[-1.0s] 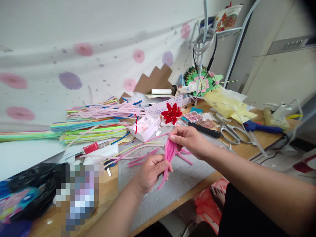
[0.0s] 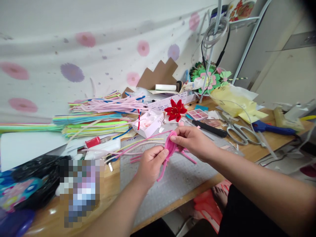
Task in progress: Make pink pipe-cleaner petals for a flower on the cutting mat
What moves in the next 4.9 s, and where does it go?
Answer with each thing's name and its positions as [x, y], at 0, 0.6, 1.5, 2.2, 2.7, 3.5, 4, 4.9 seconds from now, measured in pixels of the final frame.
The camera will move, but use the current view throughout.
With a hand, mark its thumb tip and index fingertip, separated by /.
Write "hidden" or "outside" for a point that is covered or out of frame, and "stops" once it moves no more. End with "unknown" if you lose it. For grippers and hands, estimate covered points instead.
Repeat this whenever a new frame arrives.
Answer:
pink pipe-cleaner petal: [170, 146] [168, 155] [168, 156] [172, 160] [176, 156] [174, 147] [170, 152] [176, 146]
left hand: [168, 150]/[168, 160] [166, 150]/[166, 153] [168, 154]/[166, 160] [172, 154]/[170, 163] [180, 166]/[177, 173] [173, 154]/[172, 159] [165, 150]/[166, 155] [174, 153]/[179, 163]
right hand: [169, 138]/[173, 143] [166, 149]/[172, 153] [171, 152]/[173, 157] [168, 148]/[170, 153] [172, 144]/[175, 149] [172, 136]/[176, 142] [170, 140]/[173, 146] [169, 141]/[175, 146]

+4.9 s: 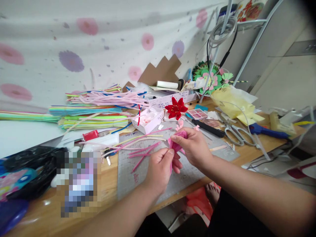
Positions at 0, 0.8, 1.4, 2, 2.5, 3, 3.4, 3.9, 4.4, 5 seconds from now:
pink pipe-cleaner petal: [177, 143] [173, 149] [174, 149] [172, 148] [177, 144] [176, 143] [176, 149] [176, 150] [175, 153] [175, 148]
left hand: [174, 150]/[179, 159] [168, 149]/[171, 160] [167, 150]/[168, 157] [166, 148]/[166, 153] [174, 150]/[175, 156] [172, 150]/[174, 158] [173, 151]/[174, 158] [173, 153]/[175, 159] [175, 153]/[176, 160] [173, 148]/[175, 155]
right hand: [171, 137]/[176, 143] [165, 147]/[170, 149] [169, 147]/[169, 147] [170, 144]/[170, 146] [176, 134]/[179, 138] [174, 137]/[174, 137] [177, 143]/[176, 145] [175, 143]/[173, 146] [175, 148]/[174, 150] [174, 140]/[174, 142]

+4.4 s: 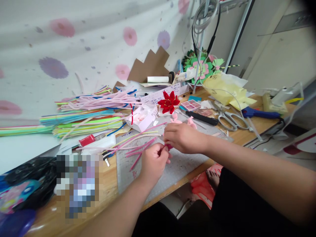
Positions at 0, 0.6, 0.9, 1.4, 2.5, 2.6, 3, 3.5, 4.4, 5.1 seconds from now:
pink pipe-cleaner petal: [168, 147] [167, 142] [165, 144] [163, 142] [156, 137] [156, 137] [153, 138] [154, 139] [155, 144] [158, 153]
left hand: [167, 147]/[169, 153] [165, 142]/[168, 148] [164, 144]/[166, 152] [161, 142]/[162, 152] [153, 140]/[155, 141] [153, 141]/[155, 142] [151, 140]/[152, 134] [147, 137]/[144, 132] [152, 139]/[155, 145] [158, 144]/[155, 149]
right hand: [167, 142]/[167, 144] [164, 134]/[166, 137] [162, 135]/[166, 137] [162, 136]/[164, 139] [160, 145]/[164, 149] [160, 145]/[164, 149] [161, 145]/[165, 148] [162, 145]/[166, 149] [158, 149]/[163, 156] [158, 146]/[164, 155]

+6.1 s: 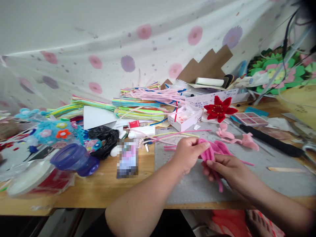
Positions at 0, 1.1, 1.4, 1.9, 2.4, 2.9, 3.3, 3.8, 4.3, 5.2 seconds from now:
pink pipe-cleaner petal: [207, 152] [212, 163] [216, 171] [217, 150] [215, 148] [215, 148] [211, 155] [216, 161] [211, 160] [216, 145]
left hand: [208, 144]/[206, 150] [219, 157]/[207, 167] [229, 164]/[207, 171] [223, 153]/[218, 163] [218, 153]/[206, 154] [212, 146]/[209, 148] [213, 144]/[213, 144] [213, 147]/[213, 152] [214, 147]/[213, 149] [223, 150]/[220, 157]
right hand: [203, 160]/[204, 172] [219, 176]/[210, 186] [218, 184]/[210, 196] [216, 164]/[207, 171] [214, 159]/[206, 166] [214, 158]/[207, 166] [212, 166]/[205, 175] [220, 176]/[210, 184] [221, 160]/[218, 173] [222, 144]/[226, 155]

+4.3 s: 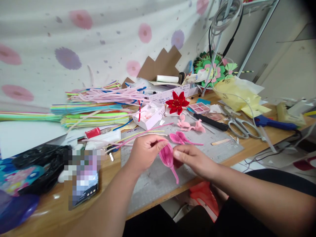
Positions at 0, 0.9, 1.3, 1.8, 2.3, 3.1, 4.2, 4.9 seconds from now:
pink pipe-cleaner petal: [166, 155] [169, 140] [172, 137] [171, 136] [170, 135] [176, 140] [170, 141] [171, 144]
left hand: [168, 142]/[169, 144] [174, 143]/[174, 150] [174, 143]/[177, 148] [173, 142]/[174, 151] [172, 141]/[169, 150] [174, 147]/[172, 154] [168, 141]/[167, 144] [172, 143]/[171, 146]
right hand: [172, 153]/[173, 165] [172, 138]/[177, 147] [170, 140]/[177, 148] [169, 142]/[174, 148] [169, 144]/[173, 146] [178, 131]/[178, 140] [172, 142]/[181, 147] [172, 144]/[175, 148]

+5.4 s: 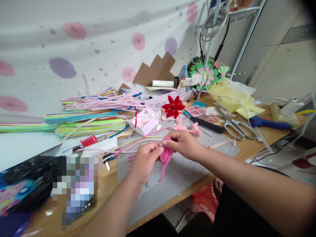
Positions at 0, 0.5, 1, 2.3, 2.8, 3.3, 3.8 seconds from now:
pink pipe-cleaner petal: [166, 152] [168, 147] [169, 149] [173, 146] [170, 142] [161, 154] [164, 156]
left hand: [166, 147]/[164, 156] [169, 152]/[170, 163] [171, 156]/[170, 165] [174, 159]/[176, 166] [170, 152]/[174, 155] [161, 144]/[159, 146] [168, 151]/[167, 153]
right hand: [162, 142]/[165, 148] [161, 138]/[165, 147] [163, 143]/[167, 148] [172, 133]/[175, 147] [170, 136]/[174, 145] [165, 155]/[168, 157] [170, 154]/[174, 157]

